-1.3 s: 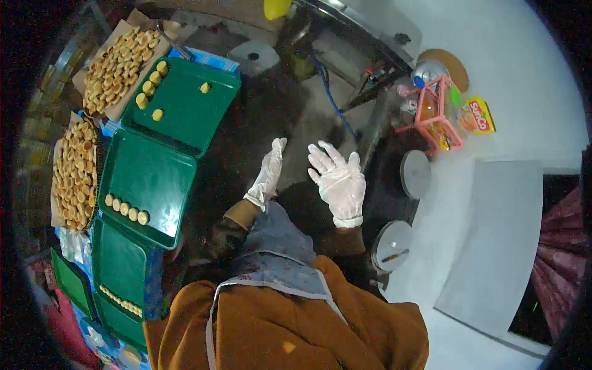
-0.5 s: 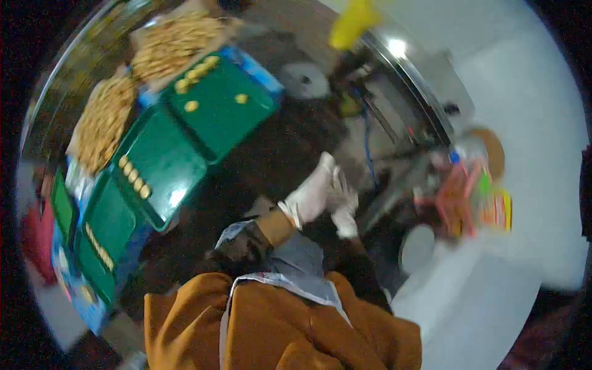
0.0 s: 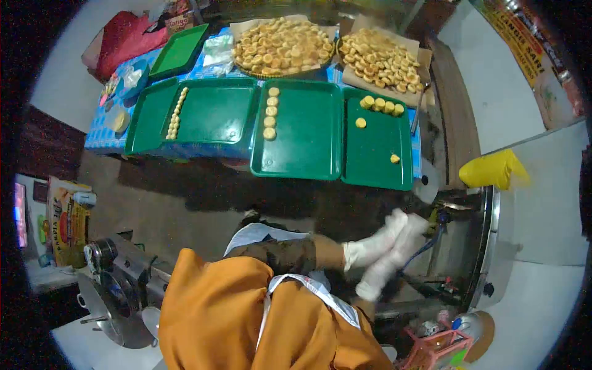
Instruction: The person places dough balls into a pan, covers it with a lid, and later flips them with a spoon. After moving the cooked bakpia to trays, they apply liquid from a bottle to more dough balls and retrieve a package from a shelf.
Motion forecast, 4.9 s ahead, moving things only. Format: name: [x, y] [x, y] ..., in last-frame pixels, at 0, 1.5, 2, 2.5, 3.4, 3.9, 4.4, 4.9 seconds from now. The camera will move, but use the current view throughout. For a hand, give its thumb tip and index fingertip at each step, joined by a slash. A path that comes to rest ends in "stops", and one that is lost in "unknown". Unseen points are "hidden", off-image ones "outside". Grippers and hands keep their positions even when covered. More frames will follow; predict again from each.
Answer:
left hand: [401, 221]/[400, 207] [165, 144]/[155, 140] [200, 138]/[205, 151] [191, 148]/[191, 144] [201, 141]/[212, 159] [266, 185]/[283, 203] [375, 261]/[374, 268] [378, 260]/[383, 263]
right hand: [428, 263]/[437, 242] [170, 110]/[173, 95] [263, 145]/[261, 147] [284, 168]/[290, 172] [292, 229]/[285, 230] [351, 356]/[352, 353] outside/[393, 369] [455, 367]/[457, 367]

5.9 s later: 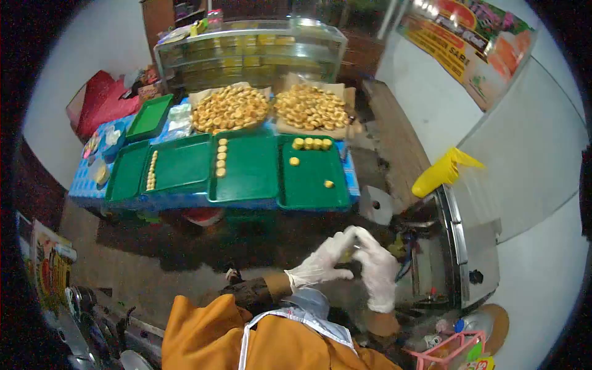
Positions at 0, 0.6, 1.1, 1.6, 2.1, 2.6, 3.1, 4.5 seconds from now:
clear bottle of yellowish liquid: [346, 252] [170, 165] [161, 165] [162, 152] [183, 147] [171, 154] [128, 172] [122, 176]
left hand: [349, 272]/[356, 232] [172, 178]/[163, 159] [155, 172]/[154, 167] [153, 153]/[153, 149] [176, 152]/[175, 142] [172, 163]/[167, 155] [133, 173]/[126, 170] [127, 177]/[122, 175]
right hand: [359, 250]/[357, 234] [176, 153]/[176, 153] [166, 159]/[166, 161] [168, 151]/[170, 150] [192, 143]/[190, 142] [192, 139]/[193, 138] [148, 163]/[152, 152] [158, 176]/[160, 173]

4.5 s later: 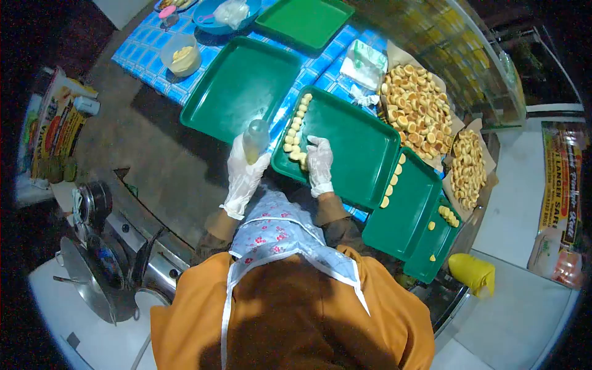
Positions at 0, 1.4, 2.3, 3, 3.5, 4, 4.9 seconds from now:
clear bottle of yellowish liquid: [255, 140] [266, 142] [260, 141] [256, 139] [311, 138] [338, 146] [344, 138]
bunch of small pale dough balls: [296, 135] [323, 130] [338, 127] [339, 128] [343, 126] stops
left hand: [269, 155]/[252, 133] [280, 157]/[262, 134] [273, 155]/[256, 133] [269, 153]/[253, 132] [310, 155]/[305, 126] [314, 147]/[327, 130] [330, 145]/[337, 124]
right hand: [303, 146]/[307, 141] [314, 128]/[316, 114] [297, 111]/[305, 95] [295, 123]/[299, 116] [356, 135]/[357, 131] [351, 146]/[347, 142] [362, 141]/[358, 135]

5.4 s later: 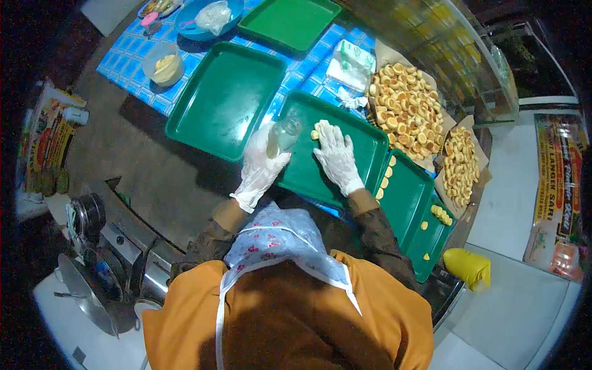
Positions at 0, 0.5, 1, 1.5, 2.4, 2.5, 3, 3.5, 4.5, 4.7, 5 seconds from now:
clear bottle of yellowish liquid: [284, 135] [290, 139] [311, 143] [324, 142] [275, 129] [259, 127] [262, 135] [242, 141] [255, 159] [256, 162] [260, 164]
bunch of small pale dough balls: [321, 130] [326, 129] [326, 129] [326, 129] [324, 128] [326, 133] [322, 131] [308, 126] [326, 144] [320, 147] [310, 143]
dark green plastic tray: [329, 151] [329, 151] [329, 151] [329, 151] [329, 151] [329, 151] [321, 141] [319, 149] stops
left hand: [288, 153]/[278, 125] [284, 153]/[279, 127] [292, 150]/[301, 129] [307, 140]/[314, 125] [282, 146]/[269, 119] [269, 142]/[255, 117] [277, 149]/[262, 125] [258, 154]/[246, 136] [267, 176]/[260, 151] [268, 180]/[259, 154] [272, 181]/[264, 157]
right hand: [318, 152]/[321, 130] [324, 140]/[320, 134] [325, 143]/[322, 140] [335, 142]/[335, 142] [321, 149]/[313, 129] [332, 159]/[322, 143] [330, 143]/[342, 128] [303, 128]/[314, 115] [298, 143]/[296, 136] [334, 131]/[335, 120] [304, 146]/[311, 124]

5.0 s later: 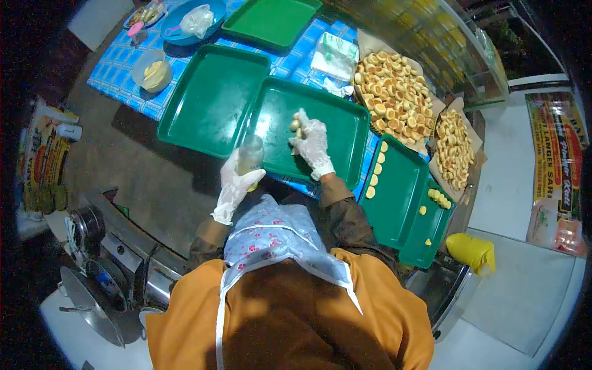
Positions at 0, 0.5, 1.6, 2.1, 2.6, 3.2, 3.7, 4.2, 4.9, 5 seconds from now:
clear bottle of yellowish liquid: [250, 156] [252, 159] [248, 160] [249, 156] [248, 157] [294, 139] [302, 128] [304, 123] [253, 129] [245, 130]
bunch of small pale dough balls: [297, 130] [288, 139] [292, 146] [310, 135] [287, 120] [286, 133] [286, 133] [286, 133] [310, 133] [311, 133]
left hand: [262, 171]/[254, 149] [266, 175]/[258, 152] [263, 174]/[254, 152] [263, 173]/[254, 152] [260, 174]/[250, 150] [279, 151]/[282, 127] [281, 129]/[286, 120] [285, 129]/[289, 116] [258, 146]/[242, 123] [252, 147]/[236, 126]
right hand: [293, 137]/[299, 115] [288, 155]/[299, 132] [296, 148]/[294, 139] [296, 146]/[312, 127] [287, 144]/[291, 128] [309, 133]/[303, 131] [310, 129]/[308, 124] [311, 124]/[312, 121] [280, 132]/[277, 107] [283, 139]/[279, 112]

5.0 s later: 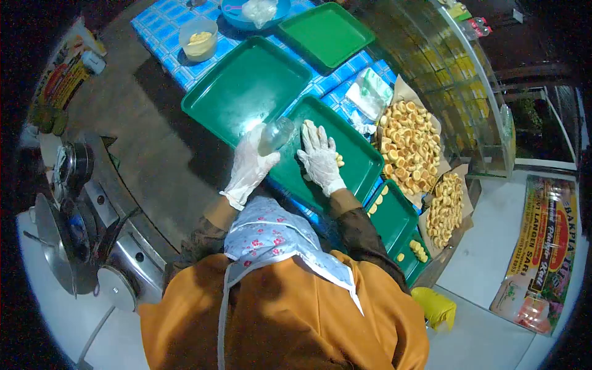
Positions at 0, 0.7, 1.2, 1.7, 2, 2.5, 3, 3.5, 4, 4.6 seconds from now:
clear bottle of yellowish liquid: [275, 135] [309, 152] [310, 162] [323, 162] [308, 150] [271, 144] [275, 145] [289, 146] [305, 151] [362, 195]
bunch of small pale dough balls: [333, 160] [316, 144] [316, 144] [316, 144] [316, 144] [320, 158] [314, 156] [319, 154] [324, 156] [324, 156]
left hand: [276, 153]/[267, 128] [294, 163]/[298, 142] [292, 160]/[301, 146] [304, 157]/[309, 150] [297, 164]/[300, 147] [273, 163]/[264, 136] [278, 164]/[270, 136] [291, 166]/[288, 137] [307, 172]/[308, 143] [359, 211]/[372, 184]
right hand: [300, 154]/[306, 129] [334, 156]/[329, 152] [324, 160]/[321, 160] [329, 160]/[328, 161] [330, 147]/[326, 142] [315, 141]/[310, 129] [316, 171]/[317, 160] [320, 174]/[324, 175] [342, 165]/[346, 160] [377, 212]/[378, 206]

